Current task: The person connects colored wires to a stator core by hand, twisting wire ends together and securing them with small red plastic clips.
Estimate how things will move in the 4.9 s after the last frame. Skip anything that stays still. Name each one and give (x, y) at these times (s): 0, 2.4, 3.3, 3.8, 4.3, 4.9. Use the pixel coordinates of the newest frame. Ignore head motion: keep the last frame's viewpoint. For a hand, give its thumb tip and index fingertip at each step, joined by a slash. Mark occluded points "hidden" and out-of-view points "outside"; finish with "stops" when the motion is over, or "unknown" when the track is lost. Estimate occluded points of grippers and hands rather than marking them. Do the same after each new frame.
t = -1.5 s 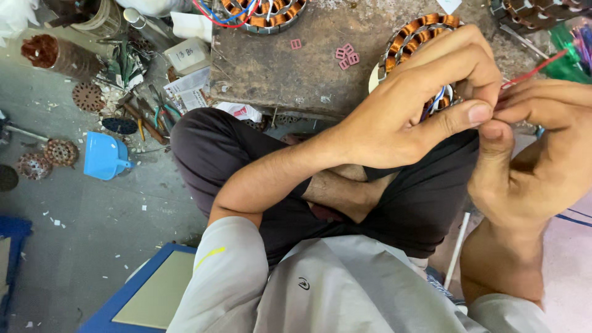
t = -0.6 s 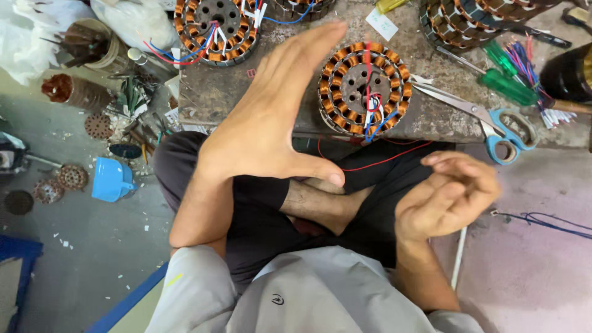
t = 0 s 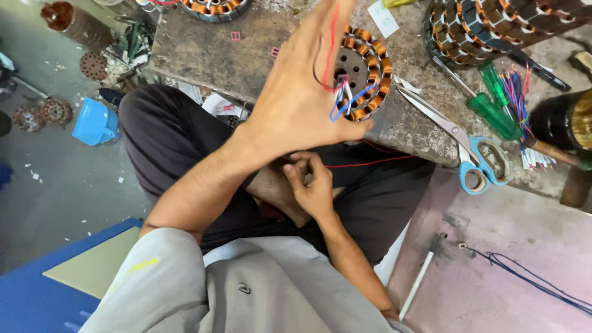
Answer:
copper-wound stator with red and blue leads: (348, 73) hidden outside stops
right hand: (287, 160)/(295, 152) (278, 168)/(282, 160) (285, 166)/(290, 159) (289, 166)/(294, 160) stops

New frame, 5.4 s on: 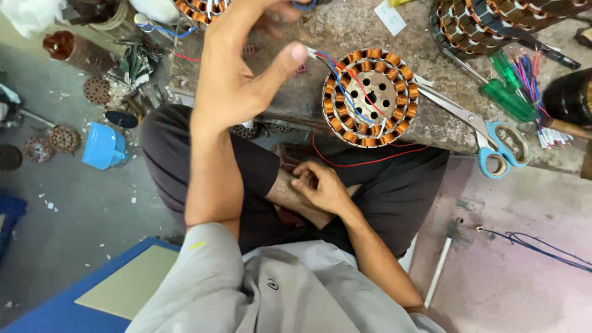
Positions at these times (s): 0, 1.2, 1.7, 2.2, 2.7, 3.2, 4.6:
copper-wound stator with red and blue leads: (370, 97) (332, 90) (341, 94) (349, 94) (353, 93) (357, 98) (380, 103)
left hand: (308, 57)/(297, 2) (281, 47)/(273, 33) (287, 66)/(274, 50) (286, 62)/(282, 56) (288, 71)/(285, 66) (280, 49)/(284, 42) (365, 128)/(381, 116)
right hand: (291, 183)/(295, 173) (304, 56)/(312, 49) (359, 124)/(366, 99) (355, 126)/(360, 110) (344, 115)/(360, 100) (355, 141)/(368, 123) (387, 135)/(393, 127)

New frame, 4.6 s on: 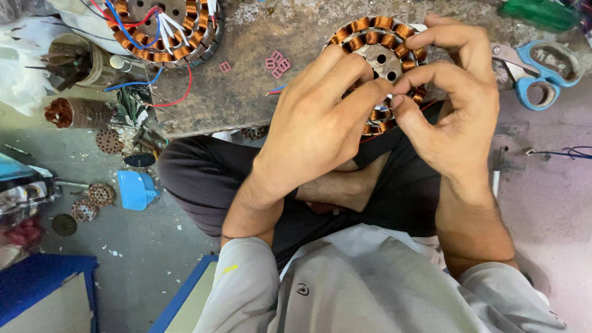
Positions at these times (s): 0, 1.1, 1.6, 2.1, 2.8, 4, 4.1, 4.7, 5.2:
copper-wound stator with red and blue leads: (377, 69) (381, 70) (392, 69) (394, 66) (396, 65) (403, 73) stops
left hand: (369, 107)/(383, 88) (375, 109)/(370, 106) (388, 100)/(384, 90) (392, 95)/(385, 90) (389, 102)/(390, 101) (386, 120)/(386, 107) (388, 123)/(384, 110) (369, 118)/(382, 102) (382, 122)/(386, 110)
right hand: (395, 102)/(401, 93) (393, 98)/(402, 91) (395, 98)/(407, 91) (397, 98)/(404, 88) (392, 96)/(403, 89) (402, 106)/(410, 104) (399, 107)/(408, 103) (394, 108)/(405, 104) (390, 105)/(404, 101)

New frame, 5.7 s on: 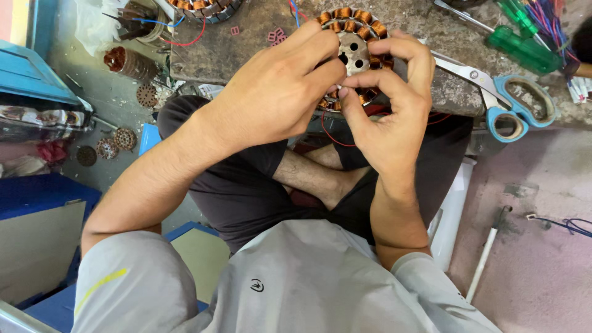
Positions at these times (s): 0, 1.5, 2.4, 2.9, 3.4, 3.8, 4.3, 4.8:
copper-wound stator with red and blue leads: (347, 56) (344, 57) (346, 57) (344, 60) (340, 64) (291, 61) (269, 52) (273, 49)
left hand: (320, 91)/(325, 80) (287, 95)/(301, 79) (308, 98)/(303, 92) (314, 109)/(322, 95) (323, 98)/(330, 79) (316, 105)/(311, 93) (283, 92)/(266, 89) (285, 109)/(275, 90)
right hand: (344, 93)/(351, 87) (334, 106)/(343, 101) (334, 104)/(342, 100) (335, 107)/(342, 96) (360, 91)/(378, 80) (344, 82)/(388, 20) (327, 83)/(325, 68) (335, 116)/(326, 104)

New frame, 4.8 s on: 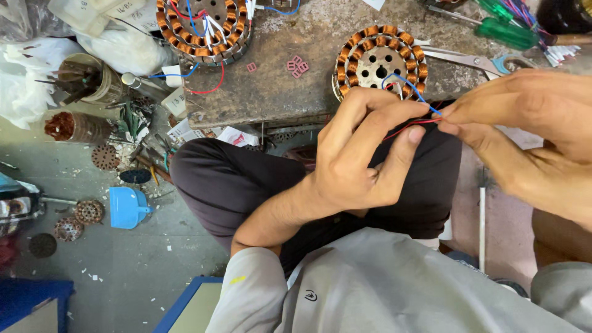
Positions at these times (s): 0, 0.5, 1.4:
left hand: (411, 125)/(414, 109) (417, 133)/(410, 122) (419, 134)/(414, 122)
right hand: (454, 122)/(453, 112) (441, 129)/(445, 118) (438, 131)/(446, 120)

